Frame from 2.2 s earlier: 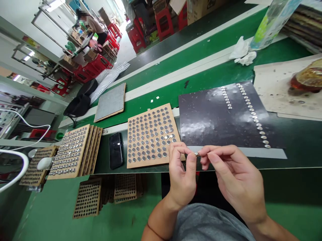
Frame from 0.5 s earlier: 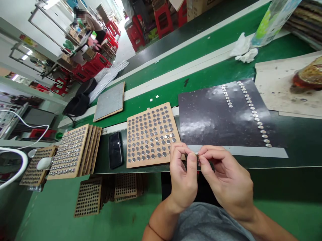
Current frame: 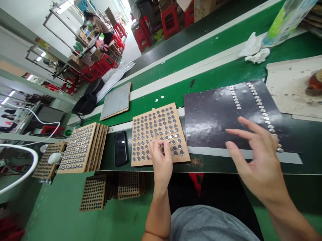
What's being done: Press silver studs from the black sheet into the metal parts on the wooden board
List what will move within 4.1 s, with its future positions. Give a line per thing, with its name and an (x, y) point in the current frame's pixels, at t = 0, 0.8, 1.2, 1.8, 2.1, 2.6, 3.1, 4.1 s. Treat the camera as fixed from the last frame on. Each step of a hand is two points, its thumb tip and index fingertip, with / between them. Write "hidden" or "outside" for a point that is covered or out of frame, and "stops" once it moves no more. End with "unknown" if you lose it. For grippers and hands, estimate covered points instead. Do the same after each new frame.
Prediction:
silver stud: (239, 108) (239, 108) (223, 124) (207, 152) (205, 151) (205, 152) (210, 157) (208, 154)
left hand: (166, 141)/(168, 146) (165, 142)/(165, 145) (191, 143)/(194, 147) (202, 148)/(202, 156) (198, 147)/(201, 157) (196, 150)/(200, 158) (200, 154)/(204, 161) (199, 150)/(202, 159)
right hand: (228, 141)/(225, 134) (236, 104)/(245, 109) (222, 122)/(227, 125) (211, 153)/(210, 152) (209, 158)/(209, 154) (216, 153)/(215, 156) (225, 150)/(219, 151) (211, 158)/(211, 163)

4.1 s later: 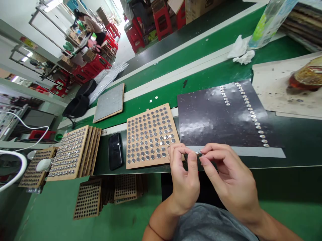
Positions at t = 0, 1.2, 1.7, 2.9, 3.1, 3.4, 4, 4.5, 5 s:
silver stud: (198, 153) (184, 149) (188, 152) hidden hidden hidden hidden hidden hidden
silver stud: (228, 104) (228, 104) (228, 104) (228, 104) (224, 104) (224, 108) (208, 120) (205, 121) (195, 153)
left hand: (191, 150)/(194, 158) (178, 146)/(182, 154) (184, 149)/(186, 159) (153, 139)/(155, 141) (161, 140)/(162, 143) (174, 142)/(177, 146) (180, 143)/(184, 148) (185, 144)/(187, 148) (192, 149)/(195, 155)
right hand: (202, 156)/(202, 161) (190, 148)/(189, 149) (189, 148)/(192, 156) (230, 103)/(233, 105) (228, 103)/(231, 106) (225, 106)/(228, 110) (211, 118)/(211, 117) (207, 120)/(208, 122) (199, 152)/(198, 151)

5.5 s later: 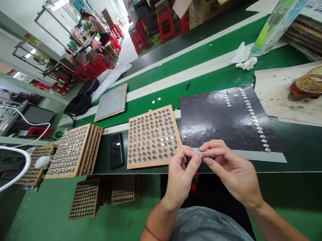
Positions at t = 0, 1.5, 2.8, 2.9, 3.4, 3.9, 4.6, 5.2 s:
silver stud: (201, 157) (202, 156) (206, 158) (207, 159) (206, 159) (204, 158) (204, 158) (149, 147)
left hand: (198, 154)/(199, 162) (195, 154)/(197, 161) (198, 156)/(200, 163) (198, 156)/(200, 164) (198, 157)/(200, 165) (198, 157)/(199, 165) (197, 156)/(198, 165) (153, 145)/(155, 150)
right hand: (203, 156)/(200, 157) (203, 157)/(204, 162) (212, 153)/(210, 160) (216, 154)/(211, 156) (208, 155)/(206, 161) (206, 165)/(199, 165) (206, 165)/(199, 165) (217, 144)/(220, 138)

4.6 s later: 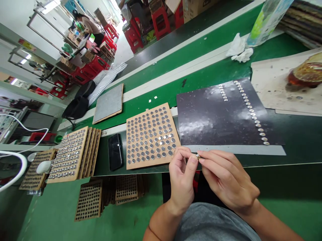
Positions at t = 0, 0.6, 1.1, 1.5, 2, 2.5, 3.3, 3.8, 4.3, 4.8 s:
silver stud: (198, 156) (147, 146) hidden hidden hidden hidden hidden hidden hidden hidden
silver stud: (226, 100) (226, 100) (226, 100) (224, 100) (187, 156) (187, 156) (189, 156) (190, 156) (191, 158) (169, 149)
left hand: (193, 153)/(195, 162) (150, 144)/(153, 150) (148, 146)/(150, 149) (157, 146)/(159, 150) (186, 151)/(188, 157) (186, 152)/(190, 161) (187, 151)/(190, 161) (186, 152)/(190, 161) (187, 155)/(192, 163) (169, 146)/(174, 152)
right hand: (203, 162)/(195, 162) (213, 140)/(216, 134) (236, 112)/(238, 115) (225, 99)/(228, 102) (194, 155)/(192, 156) (196, 163)/(195, 156) (195, 157)/(196, 160) (197, 156)/(196, 159) (201, 153)/(198, 153) (205, 143)/(204, 138)

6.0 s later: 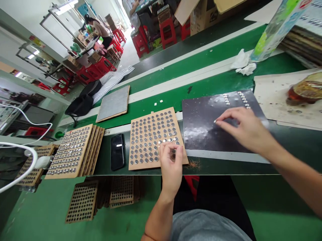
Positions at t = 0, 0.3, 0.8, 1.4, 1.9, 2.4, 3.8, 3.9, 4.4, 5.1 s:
silver stud: (215, 121) (202, 156) (203, 158) (202, 158) (207, 162) (209, 160) (148, 145) hidden hidden hidden
silver stud: (228, 104) (228, 104) (228, 104) (228, 104) (228, 104) (228, 104) (228, 104) (228, 104) (228, 104) (204, 159)
left hand: (178, 145)/(180, 150) (195, 153)/(197, 160) (195, 157)/(197, 163) (193, 156)/(196, 165) (196, 160)/(199, 166) (197, 158)/(200, 167) (149, 143)/(151, 146) (148, 143)/(149, 146) (160, 144)/(161, 148) (197, 155)/(198, 161)
right hand: (216, 121)/(218, 123) (204, 157)/(203, 158) (203, 162)/(204, 155) (211, 160)/(210, 164) (217, 157)/(212, 155) (216, 161)/(208, 161) (221, 134)/(221, 131) (225, 124)/(228, 122) (226, 97)/(230, 105) (206, 159)/(205, 160)

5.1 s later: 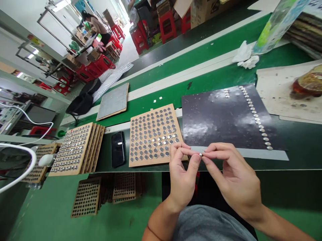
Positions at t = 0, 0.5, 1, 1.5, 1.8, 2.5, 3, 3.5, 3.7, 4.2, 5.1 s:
silver stud: (201, 155) (200, 152) (201, 154) (205, 156) (204, 155) (202, 152) (152, 148) hidden hidden hidden hidden
silver stud: (228, 96) (228, 96) (228, 96) (228, 96) (228, 96) (228, 96) (228, 96) (228, 96) (228, 96) (208, 122) (200, 156)
left hand: (195, 152)/(197, 157) (192, 151)/(195, 159) (193, 155)/(196, 162) (196, 158)/(198, 162) (196, 155)/(198, 163) (193, 153)/(196, 161) (156, 146)/(158, 151) (153, 149)/(155, 153) (154, 149)/(156, 152) (176, 146)/(179, 152) (195, 156)/(197, 160)
right hand: (204, 155)/(203, 156) (207, 157)/(206, 159) (212, 154)/(210, 159) (205, 158)/(205, 161) (214, 155)/(207, 158) (205, 158)/(205, 162) (213, 142)/(214, 133) (226, 119)/(229, 119) (226, 96)/(235, 99) (209, 120)/(211, 122) (203, 159)/(201, 158)

